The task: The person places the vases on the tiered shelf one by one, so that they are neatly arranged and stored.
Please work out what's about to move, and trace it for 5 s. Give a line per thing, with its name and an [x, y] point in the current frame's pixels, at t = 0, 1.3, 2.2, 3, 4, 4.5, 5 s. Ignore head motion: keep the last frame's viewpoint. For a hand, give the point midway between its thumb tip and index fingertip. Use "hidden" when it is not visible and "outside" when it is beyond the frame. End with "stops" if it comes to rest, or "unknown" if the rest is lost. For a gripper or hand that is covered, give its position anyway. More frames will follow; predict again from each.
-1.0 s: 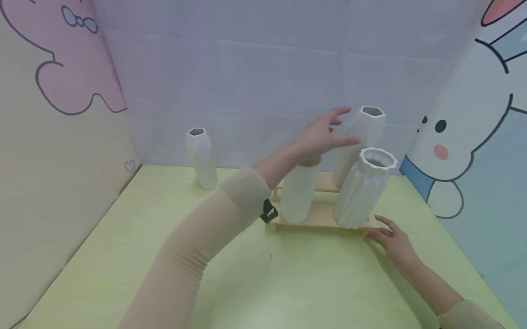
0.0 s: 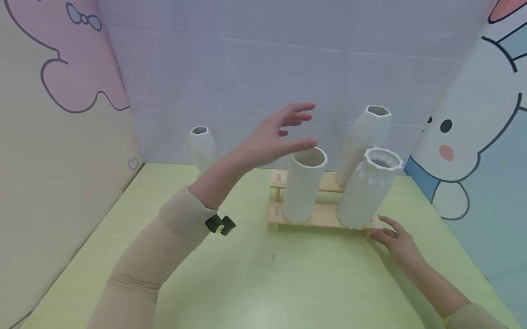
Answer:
left hand: [314, 124] [217, 124] [189, 134] [194, 137] [199, 139] [199, 139] [205, 136]

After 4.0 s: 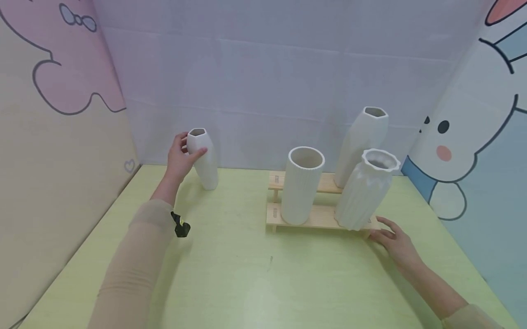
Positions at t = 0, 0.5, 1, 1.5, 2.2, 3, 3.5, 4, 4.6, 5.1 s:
white faceted vase with pentagonal mouth: [203, 159] [204, 159] [209, 160] [216, 159] [230, 151] [254, 140] [270, 136] [284, 138] [296, 141] [298, 141]
left hand: [196, 140] [196, 140] [202, 138] [209, 133] [223, 123] [248, 113] [265, 109] [281, 113] [295, 118] [298, 118]

